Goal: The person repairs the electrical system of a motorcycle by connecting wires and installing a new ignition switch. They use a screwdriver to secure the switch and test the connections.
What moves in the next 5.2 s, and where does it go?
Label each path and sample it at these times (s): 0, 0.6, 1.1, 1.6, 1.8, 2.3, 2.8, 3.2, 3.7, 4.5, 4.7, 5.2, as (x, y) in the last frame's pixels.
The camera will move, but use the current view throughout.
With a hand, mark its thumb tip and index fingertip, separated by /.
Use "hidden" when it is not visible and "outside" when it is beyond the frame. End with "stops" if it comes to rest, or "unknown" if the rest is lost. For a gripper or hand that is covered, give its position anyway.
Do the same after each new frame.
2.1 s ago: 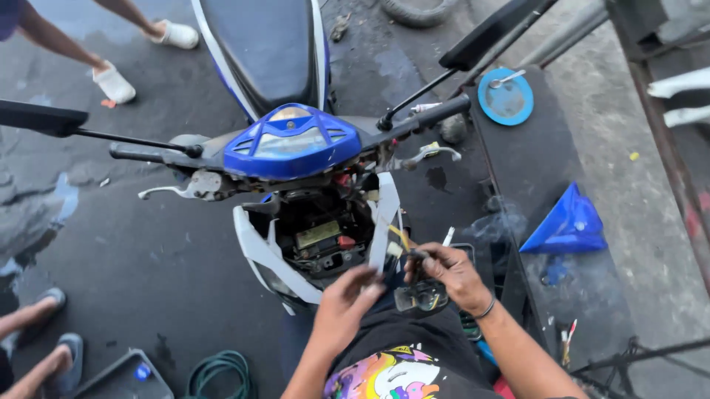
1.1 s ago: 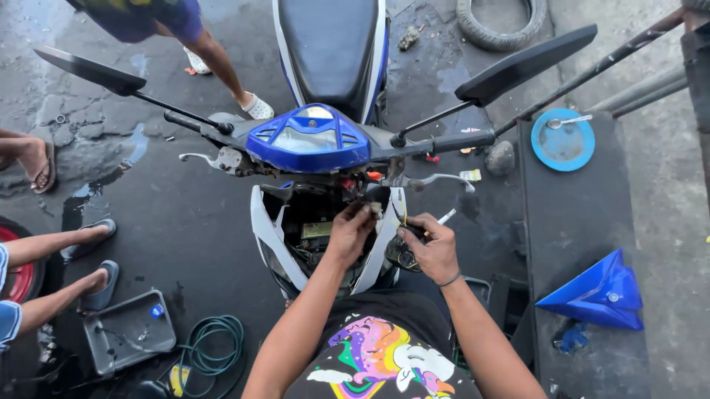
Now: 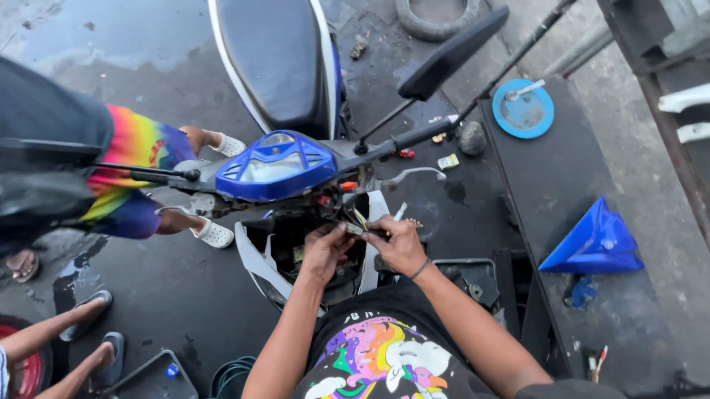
black switch housing with wire lead: (383, 263) (366, 252) (361, 254) (363, 259) (367, 255) (364, 260) (362, 262) (363, 269) (355, 272) stops
white cigarette: (399, 212) (398, 216) (391, 222) (389, 222) (391, 218) (396, 219) (395, 220) (394, 224) (393, 229) (388, 227) (389, 228) (384, 222)
left hand: (347, 222)/(345, 224) (339, 226)/(337, 228) (339, 225)/(335, 226) (345, 229)/(339, 229) (346, 231)/(345, 229) (322, 243)/(335, 239) (312, 206)/(320, 209) (317, 203)/(324, 202) (319, 206)/(319, 211) (322, 199)/(324, 206) (318, 201)/(323, 206) (322, 216)/(321, 212)
right hand: (365, 229)/(365, 220) (359, 231)/(360, 223) (355, 231)/(358, 224) (357, 226)/(358, 220) (360, 226)/(356, 224) (366, 222)/(363, 220) (364, 228)/(362, 225) (361, 231)/(359, 227) (357, 234)/(355, 229) (353, 235)/(353, 230) (353, 238)/(353, 231) (347, 238)/(345, 231)

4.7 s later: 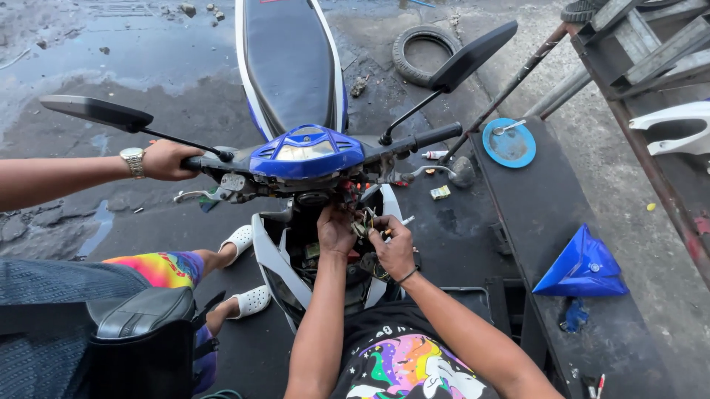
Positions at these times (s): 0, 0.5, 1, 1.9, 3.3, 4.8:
white cigarette: (407, 221) (403, 215) (398, 215) (382, 214) (372, 215) (391, 224)
left hand: (336, 200)/(341, 205) (339, 213)/(338, 212) (339, 215)/(338, 215) (338, 215)/(336, 214) (327, 217)/(331, 217) (337, 203)/(341, 206)
right hand: (372, 230)/(372, 224) (367, 230)/(365, 223) (366, 220)/(363, 219) (356, 225)/(357, 223) (346, 222)/(348, 223) (359, 231)/(362, 233)

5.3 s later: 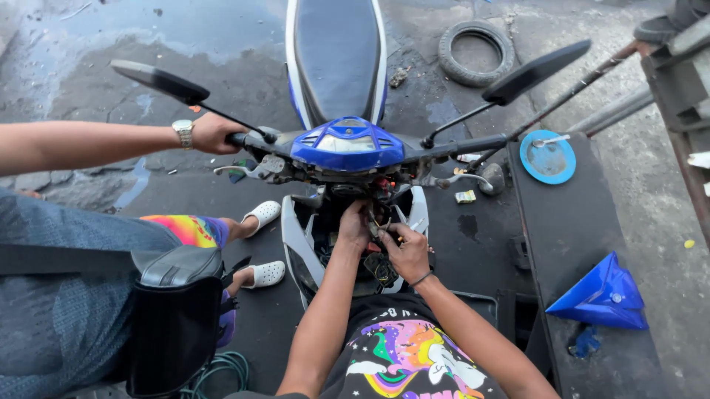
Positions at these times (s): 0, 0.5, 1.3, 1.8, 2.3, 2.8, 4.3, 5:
white cigarette: (421, 226) (425, 226) (408, 222) (408, 222) (411, 218) (404, 219) hidden hidden
left hand: (369, 201)/(373, 202) (366, 200)/(365, 196) (344, 207)/(343, 207) (351, 207)/(348, 204) (351, 207)/(347, 205) (350, 206)/(345, 206) (361, 209)/(359, 207) (356, 211)/(353, 207)
right hand: (381, 230)/(382, 230) (387, 225)/(392, 221) (384, 224)/(383, 222) (381, 224)/(381, 222) (380, 221)/(382, 222) (376, 220)/(380, 220) (374, 216)/(376, 217) (381, 217)/(380, 217)

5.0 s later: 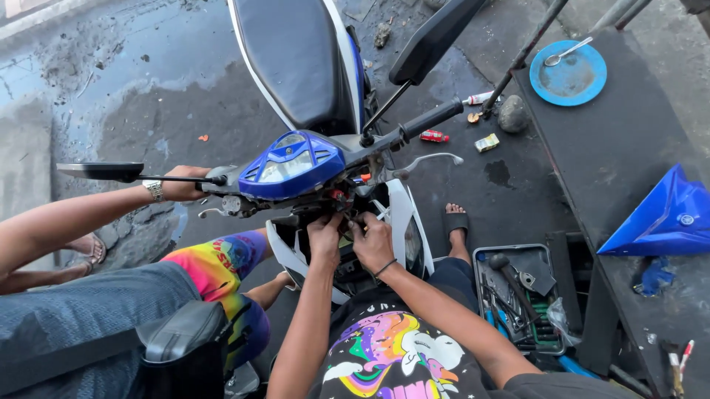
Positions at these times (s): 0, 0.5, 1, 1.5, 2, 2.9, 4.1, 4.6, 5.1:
left hand: (338, 215)/(338, 211) (340, 212)/(343, 210) (348, 229)/(349, 225) (338, 233)/(342, 231) (336, 223)/(342, 221) (335, 225)/(337, 230) (333, 235)/(336, 223) (336, 235)/(338, 223) (385, 294)/(375, 274)
right hand: (353, 223)/(354, 221) (351, 221)/(352, 219) (369, 209)/(368, 202) (344, 219)/(340, 218) (350, 222)/(342, 217) (346, 224)/(342, 218) (346, 226)/(343, 218) (348, 228)/(345, 217) (373, 228)/(368, 215)

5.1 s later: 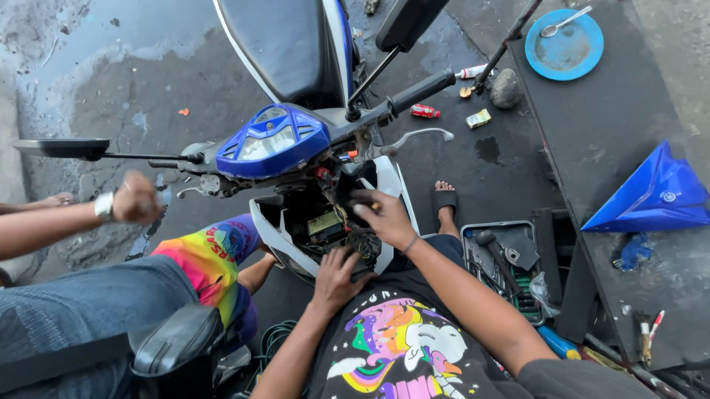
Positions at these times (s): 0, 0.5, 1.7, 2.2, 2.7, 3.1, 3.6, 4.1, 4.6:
black switch housing with wire lead: (363, 244) (370, 260) (383, 246) (384, 240) (383, 235) (384, 232) (383, 223) (384, 226) (387, 216)
white cigarette: hidden (533, 209) (432, 235) (437, 230) (436, 231) (437, 224) (434, 216) (434, 218) (437, 211)
left hand: (371, 273)/(360, 254) (369, 266)/(364, 254) (385, 257)/(371, 233) (390, 257)/(369, 242) (381, 255)/(365, 240) (381, 250)/(363, 230) (387, 243)/(375, 225) (389, 243)/(378, 227) (393, 232)/(379, 215)
right hand: (358, 207)/(353, 194) (488, 217)/(494, 193) (396, 254)/(395, 247) (404, 247)/(404, 243) (406, 243)/(407, 241) (406, 237)/(408, 236) (401, 230)/(401, 230) (401, 234)/(403, 233) (406, 225)/(407, 223)

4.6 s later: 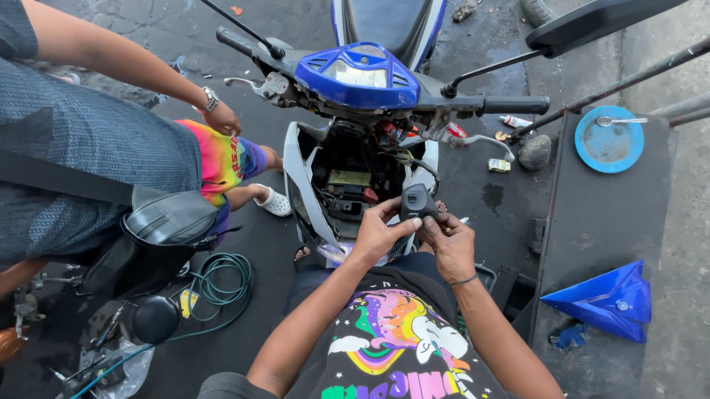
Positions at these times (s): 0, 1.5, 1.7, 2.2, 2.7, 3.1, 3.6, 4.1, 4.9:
black switch housing with wire lead: (417, 203) (409, 209) (407, 207) (408, 208) (407, 209) (407, 209) (406, 212) (416, 212) (417, 207)
white cigarette: (463, 221) (455, 226) (453, 226) (453, 227) (452, 227) (452, 227) (450, 227) (461, 228) (463, 227)
motorcycle handlebar with blue cowl and mirrors: (357, 76) (357, 76) (357, 76) (357, 76) (357, 76) (357, 76) (357, 76) (353, 84) (346, 86)
left hand: (420, 219)/(411, 198) (410, 227)/(405, 206) (402, 226)/(403, 207) (402, 231)/(403, 208) (406, 230)/(403, 210) (405, 228)/(404, 208) (365, 195)/(370, 184) (265, 45)/(286, 43) (257, 87)/(290, 42)
right hand: (429, 219)/(428, 218) (416, 227)/(415, 222) (413, 226)/(413, 222) (415, 227)/(414, 224) (413, 227)/(413, 224) (415, 227)/(413, 223) (416, 229)/(416, 224) (424, 231)/(425, 222) (427, 225)/(428, 219)

